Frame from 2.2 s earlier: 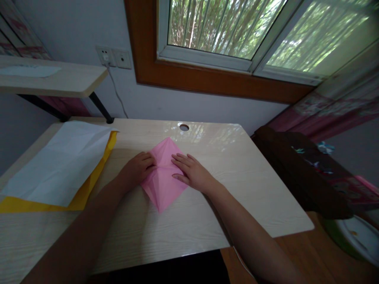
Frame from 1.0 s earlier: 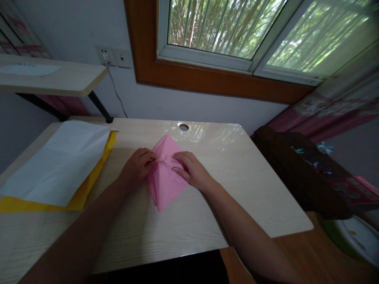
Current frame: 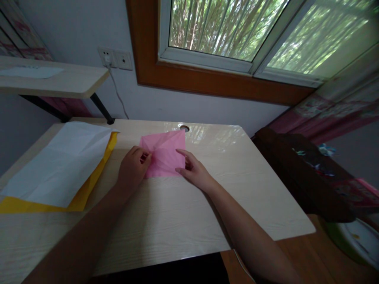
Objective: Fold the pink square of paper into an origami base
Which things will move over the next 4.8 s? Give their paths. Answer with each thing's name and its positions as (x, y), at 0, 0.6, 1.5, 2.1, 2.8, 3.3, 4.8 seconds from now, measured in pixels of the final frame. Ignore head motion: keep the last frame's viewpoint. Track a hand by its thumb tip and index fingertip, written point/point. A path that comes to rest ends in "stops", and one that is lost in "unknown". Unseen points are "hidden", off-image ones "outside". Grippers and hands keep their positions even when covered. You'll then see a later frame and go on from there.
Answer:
pink square origami paper: (164, 154) (168, 165) (170, 164) (166, 156) (171, 158) (172, 161) (171, 170)
left hand: (151, 155)/(149, 158) (142, 149)/(139, 144) (146, 152)/(144, 142) (141, 148)/(136, 137) (150, 159)/(145, 143) (150, 160)/(150, 151) (152, 167)/(156, 164)
right hand: (176, 170)/(176, 151) (191, 167)/(187, 156) (194, 162)/(191, 151) (197, 158)/(198, 146) (201, 152)/(202, 144) (202, 152)/(203, 145) (181, 172)/(177, 156)

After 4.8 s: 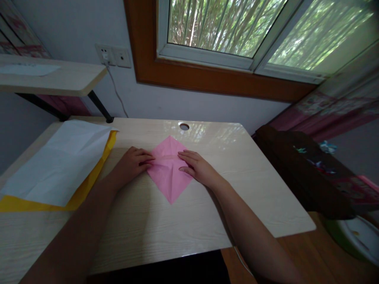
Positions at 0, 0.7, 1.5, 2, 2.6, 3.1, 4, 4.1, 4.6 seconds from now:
left hand: (152, 165)/(156, 162) (158, 165)/(161, 163) (157, 164)/(160, 166) (162, 166)/(162, 167) (162, 168)/(163, 169) (163, 169)/(162, 172) (157, 161)/(159, 157) (156, 165)/(157, 154) (153, 168)/(153, 153)
right hand: (180, 170)/(177, 155) (179, 169)/(176, 156) (179, 166)/(177, 167) (178, 166)/(175, 168) (177, 167)/(175, 170) (177, 168)/(175, 168) (178, 169)/(173, 160) stops

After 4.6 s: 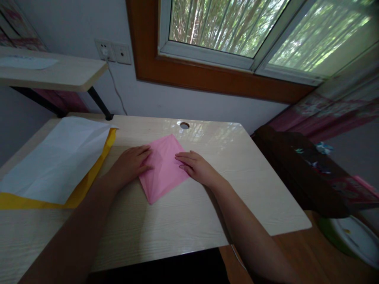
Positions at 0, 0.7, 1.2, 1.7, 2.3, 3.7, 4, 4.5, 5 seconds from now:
left hand: (153, 166)/(153, 151) (153, 168)/(149, 156) (159, 176)/(163, 158) (158, 172)/(160, 161) (155, 166)/(158, 167) (157, 160)/(160, 162) (159, 160)/(161, 161) (159, 159)/(160, 160) (161, 159)/(162, 156)
right hand: (181, 167)/(174, 159) (182, 168)/(176, 157) (173, 179)/(171, 161) (174, 178)/(172, 160) (174, 174)/(172, 160) (178, 164)/(174, 164) stops

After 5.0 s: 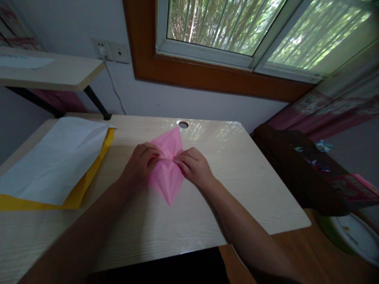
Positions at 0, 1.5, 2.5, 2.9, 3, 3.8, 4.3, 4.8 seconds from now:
pink square origami paper: (166, 166) (157, 179) (163, 154) (164, 160) (163, 157) (164, 158) (169, 169) (170, 168)
left hand: (160, 158)/(161, 156) (151, 149)/(147, 141) (165, 161)/(160, 147) (167, 166)/(169, 152) (167, 166)/(168, 151) (148, 149)/(143, 136) (167, 175)/(166, 151) (165, 170)/(166, 156)
right hand: (177, 161)/(174, 161) (177, 167)/(173, 166) (184, 154)/(181, 154) (184, 153)/(180, 154) (184, 154)/(180, 154) (184, 155)/(181, 155) (177, 161)/(175, 160) (176, 162)/(175, 161)

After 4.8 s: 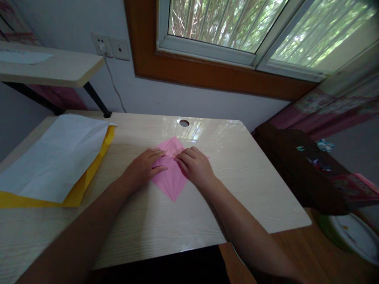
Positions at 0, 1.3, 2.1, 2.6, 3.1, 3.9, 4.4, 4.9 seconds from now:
pink square origami paper: (170, 166) (168, 166) (167, 163) (164, 174) (161, 153) (165, 150) (163, 144) (166, 150)
left hand: (166, 168)/(167, 154) (160, 158)/(163, 158) (150, 147)/(150, 147) (157, 152)/(150, 136) (143, 141)/(139, 133) (144, 143)/(138, 133) (132, 135)/(130, 131) (144, 149)/(140, 134)
right hand: (177, 160)/(176, 159) (177, 160)/(175, 159) (183, 158)/(178, 157) (182, 159)/(176, 161) (179, 162)/(189, 135) (185, 155)/(188, 140) (188, 154)/(191, 140) (189, 155)/(191, 143)

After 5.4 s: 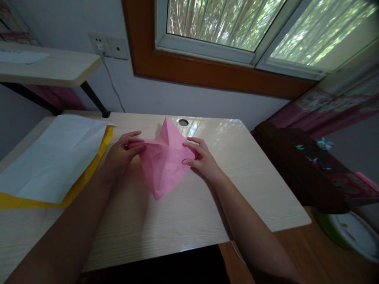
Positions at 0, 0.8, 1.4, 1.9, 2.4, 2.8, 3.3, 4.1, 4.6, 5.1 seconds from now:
pink square origami paper: (165, 159) (167, 168) (163, 175) (165, 170) (174, 167) (170, 163) (173, 156) (171, 158) (167, 159) (166, 160)
left hand: (144, 147)/(142, 142) (153, 161)/(156, 158) (158, 173)/(161, 151) (156, 159)/(157, 146) (151, 152)/(144, 137) (143, 148)/(139, 130) (154, 159)/(154, 145) (151, 149)/(147, 142) (147, 147)/(145, 140) (150, 148)/(147, 141)
right hand: (182, 163)/(183, 144) (174, 175)/(172, 151) (171, 176)/(169, 155) (186, 155)/(184, 146) (195, 149)/(197, 140) (196, 146)/(199, 139) (196, 145)/(197, 141) (198, 146)/(200, 136) (192, 156)/(193, 140) (189, 157)/(190, 143)

